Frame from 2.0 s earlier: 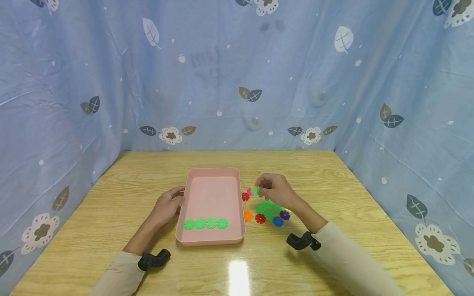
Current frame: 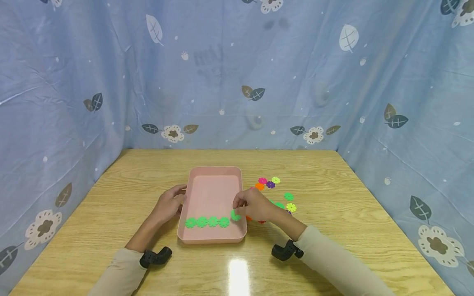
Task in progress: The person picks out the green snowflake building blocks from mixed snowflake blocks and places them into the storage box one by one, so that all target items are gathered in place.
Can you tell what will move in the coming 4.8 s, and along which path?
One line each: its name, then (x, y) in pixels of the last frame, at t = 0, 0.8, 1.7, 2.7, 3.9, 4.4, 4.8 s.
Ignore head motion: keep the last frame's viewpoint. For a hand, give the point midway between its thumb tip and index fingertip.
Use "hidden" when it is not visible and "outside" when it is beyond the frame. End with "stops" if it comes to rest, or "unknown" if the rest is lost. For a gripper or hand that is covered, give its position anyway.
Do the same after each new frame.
right hand: (236, 213) (235, 221) (234, 218) (245, 202) (260, 208) stops

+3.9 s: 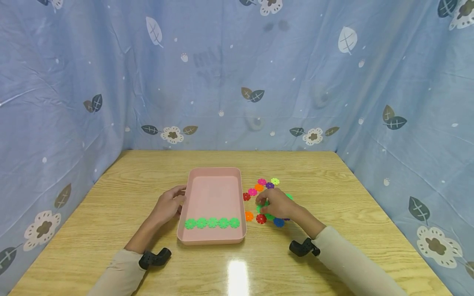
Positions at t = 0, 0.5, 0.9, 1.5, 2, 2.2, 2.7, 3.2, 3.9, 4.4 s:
green snowflake block: (261, 209) (260, 209) (260, 207) (253, 195) (238, 191) (231, 191) (214, 194) (202, 198) (191, 210) (193, 212)
right hand: (259, 209) (261, 211) (260, 210) (253, 195) (238, 190) (232, 190) (214, 193) (203, 196) (193, 208) (194, 211)

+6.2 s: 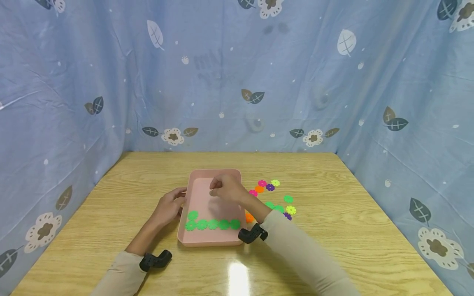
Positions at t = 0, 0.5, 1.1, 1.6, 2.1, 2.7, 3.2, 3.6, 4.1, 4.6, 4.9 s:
green snowflake block: (270, 206) (270, 206) (270, 206) (270, 206) (270, 206) (269, 206) (269, 206) (269, 205) (266, 201) (255, 195) (247, 192)
right hand: (211, 193) (227, 187) (248, 188) (263, 194) (266, 200) (271, 210) (271, 209) (271, 207) (269, 200) (258, 194) (250, 191)

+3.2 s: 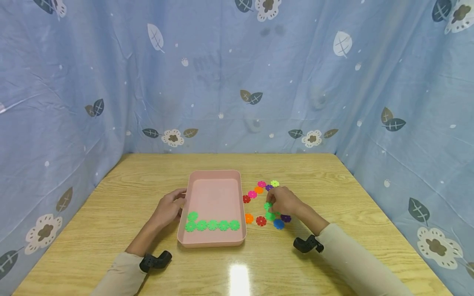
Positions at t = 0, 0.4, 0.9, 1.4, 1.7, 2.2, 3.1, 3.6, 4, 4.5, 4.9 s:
green snowflake block: (268, 206) (269, 205) (265, 201) (254, 196) (246, 192) (233, 191) (213, 197) (206, 202) (203, 206) (204, 213) (204, 215)
right hand: (270, 209) (271, 208) (268, 201) (257, 194) (249, 191) (236, 189) (215, 195) (208, 201) (204, 206) (204, 212) (205, 212)

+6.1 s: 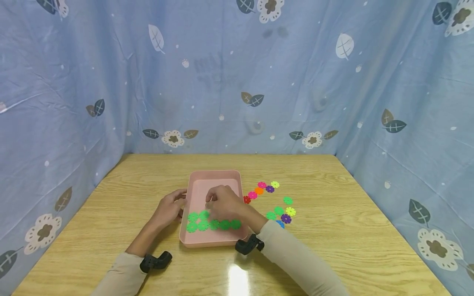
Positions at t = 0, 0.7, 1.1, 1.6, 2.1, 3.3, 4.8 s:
green snowflake block: (271, 216) (271, 216) (271, 216) (271, 216) (271, 216) (271, 216) (243, 199)
right hand: (206, 207) (223, 196) (235, 193) (252, 193) (266, 205) (273, 217) (243, 197)

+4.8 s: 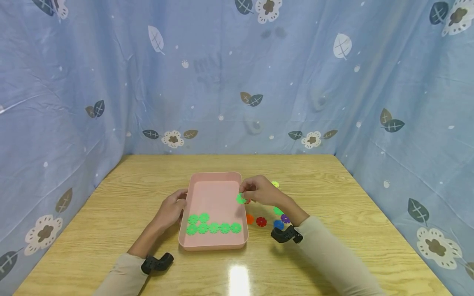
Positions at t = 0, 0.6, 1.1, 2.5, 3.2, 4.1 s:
green snowflake block: (241, 199) (228, 201) (217, 207) (214, 216) stops
right hand: (242, 197) (229, 199) (218, 204) (216, 215) (214, 217) (218, 206)

